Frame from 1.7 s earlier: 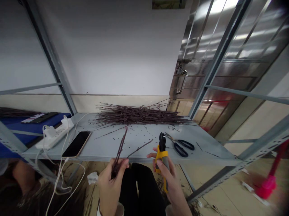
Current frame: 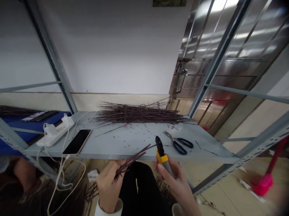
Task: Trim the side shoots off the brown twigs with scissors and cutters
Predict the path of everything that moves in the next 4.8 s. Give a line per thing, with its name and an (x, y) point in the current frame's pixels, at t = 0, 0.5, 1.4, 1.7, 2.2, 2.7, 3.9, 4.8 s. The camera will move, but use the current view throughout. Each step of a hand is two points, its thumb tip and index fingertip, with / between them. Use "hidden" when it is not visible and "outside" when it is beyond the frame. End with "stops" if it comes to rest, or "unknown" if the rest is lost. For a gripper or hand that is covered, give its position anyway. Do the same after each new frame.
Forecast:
small bunch of brown twigs: (119, 172) (110, 168) (114, 171) (111, 175) (121, 171) (124, 169) (131, 152) (125, 147)
yellow-handled cutters: (163, 158) (154, 160) (158, 169) (160, 154) (161, 151) (154, 163) (161, 162) (165, 150)
left hand: (124, 164)/(127, 164) (121, 158)/(122, 161) (126, 163)/(127, 170) (124, 166)/(125, 168) (131, 163)/(130, 172) (136, 161)/(137, 157) (150, 148)/(149, 152) (145, 148)/(142, 151)
right hand: (156, 163)/(153, 163) (148, 164)/(145, 167) (159, 175)/(150, 183) (155, 159)/(158, 152) (157, 153)/(161, 146) (148, 167)/(148, 164) (158, 167)/(152, 167) (163, 154)/(160, 143)

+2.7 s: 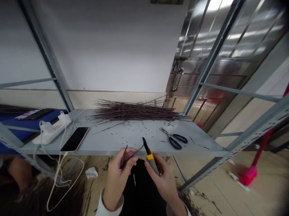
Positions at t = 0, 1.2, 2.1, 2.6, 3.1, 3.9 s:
small bunch of brown twigs: (123, 163) (129, 147) (123, 142) (127, 142) (122, 149) (131, 147)
yellow-handled cutters: (150, 157) (157, 155) (161, 144) (157, 156) (153, 156) (161, 156)
left hand: (134, 155)/(135, 151) (147, 142)/(147, 146) (143, 142)/(140, 146) (144, 141)/(141, 143) (135, 145)/(138, 144) (146, 141)/(145, 144)
right hand: (145, 161)/(145, 158) (154, 160)/(149, 161) (159, 148)/(157, 138) (157, 157)/(153, 168) (151, 150)/(150, 164) (154, 159)/(156, 158)

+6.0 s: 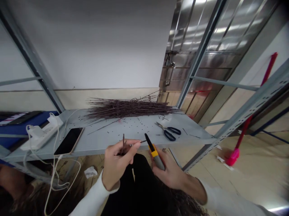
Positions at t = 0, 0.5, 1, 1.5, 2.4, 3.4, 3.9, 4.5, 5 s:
small bunch of brown twigs: (123, 152) (130, 151) (135, 155) (127, 147) (131, 151) (121, 147) (121, 149) (120, 148) (114, 148)
yellow-handled cutters: (155, 154) (162, 151) (159, 149) (150, 151) (154, 147) (144, 151) (150, 158) (150, 159) (158, 154)
left hand: (138, 144)/(140, 145) (150, 153)/(146, 157) (149, 147)/(149, 156) (140, 137)/(140, 145) (146, 142)/(142, 139) (131, 140)/(132, 141) (132, 146)/(131, 144) (136, 143)/(136, 145) (127, 139)/(128, 140)
right hand: (153, 166)/(152, 161) (159, 148)/(158, 145) (151, 150)/(152, 141) (146, 157)/(140, 152) (146, 149)/(148, 155) (144, 147)/(139, 159) (154, 151)/(145, 173) (154, 151)/(140, 171) (161, 148)/(146, 155)

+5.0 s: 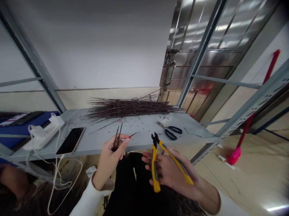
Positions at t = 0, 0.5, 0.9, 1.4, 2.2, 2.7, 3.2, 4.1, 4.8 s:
small bunch of brown twigs: (116, 147) (117, 148) (118, 149) (118, 147) (120, 148) (121, 149) (122, 148) (124, 148) (122, 146)
yellow-handled cutters: (160, 153) (156, 149) (159, 148) (154, 151) (152, 151) (152, 148) (149, 150) (152, 149) (156, 153)
left hand: (129, 138)/(129, 139) (131, 140)/(132, 140) (131, 140)/(133, 140) (130, 138)/(133, 138) (133, 139)/(135, 141) (133, 141)/(136, 141) (135, 140)/(138, 141) (136, 141)/(135, 149) (135, 141)/(134, 151)
right hand: (163, 147)/(148, 153) (159, 142)/(145, 146) (161, 174)/(147, 151) (153, 167)/(149, 159) (151, 165)/(146, 159) (148, 161)/(146, 155) (150, 158)/(146, 164) (149, 156)/(149, 143) (156, 169)/(152, 159)

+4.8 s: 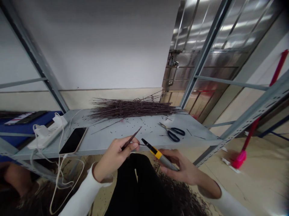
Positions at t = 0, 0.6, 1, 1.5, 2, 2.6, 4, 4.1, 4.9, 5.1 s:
small bunch of brown twigs: (124, 148) (128, 153) (129, 155) (119, 152) (122, 155) (123, 155) (125, 155) (125, 155) (131, 154) (130, 155)
left hand: (138, 143)/(136, 152) (134, 146)/(141, 144) (132, 151)/(145, 145) (129, 143)/(133, 146) (134, 145)/(138, 148) (136, 148)/(140, 156) (139, 150)/(141, 162) (140, 150)/(141, 162) (143, 145)/(145, 152) (142, 148)/(146, 152)
right hand: (159, 171)/(154, 161) (165, 157)/(155, 176) (163, 161)/(158, 170) (183, 143)/(175, 147) (161, 160)/(158, 156) (165, 177)/(154, 176) (163, 182)/(162, 180) (163, 182)/(162, 179) (147, 168)/(142, 166) (147, 169)/(142, 167)

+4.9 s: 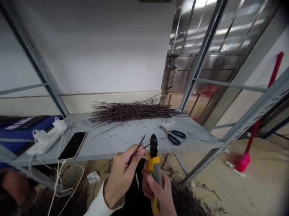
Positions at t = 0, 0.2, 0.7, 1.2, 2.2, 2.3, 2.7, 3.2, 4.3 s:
small bunch of brown twigs: (130, 160) (130, 161) (118, 163) (113, 152) (119, 146) (120, 146) (121, 146) (124, 146) (124, 148)
yellow-handled cutters: hidden hidden hidden (150, 135) (143, 126) stops
dark blue-handled scissors: (171, 134) (171, 134) (171, 134) (171, 134) (172, 135) (173, 136) (175, 125) (141, 135) (141, 136)
left hand: (142, 150)/(145, 157) (142, 153)/(146, 157) (128, 155)/(130, 163) (123, 141)/(122, 150) (125, 133)/(120, 142) (126, 134)/(121, 142) (127, 134)/(122, 143) (132, 137)/(126, 146) (132, 140)/(128, 148)
right hand: (147, 173)/(142, 172) (147, 175)/(142, 172) (157, 181)/(145, 182) (152, 143)/(154, 138) (176, 137)/(177, 135) (177, 139)/(180, 137) (174, 128)/(181, 124) (143, 153)/(150, 137) (143, 154)/(150, 138)

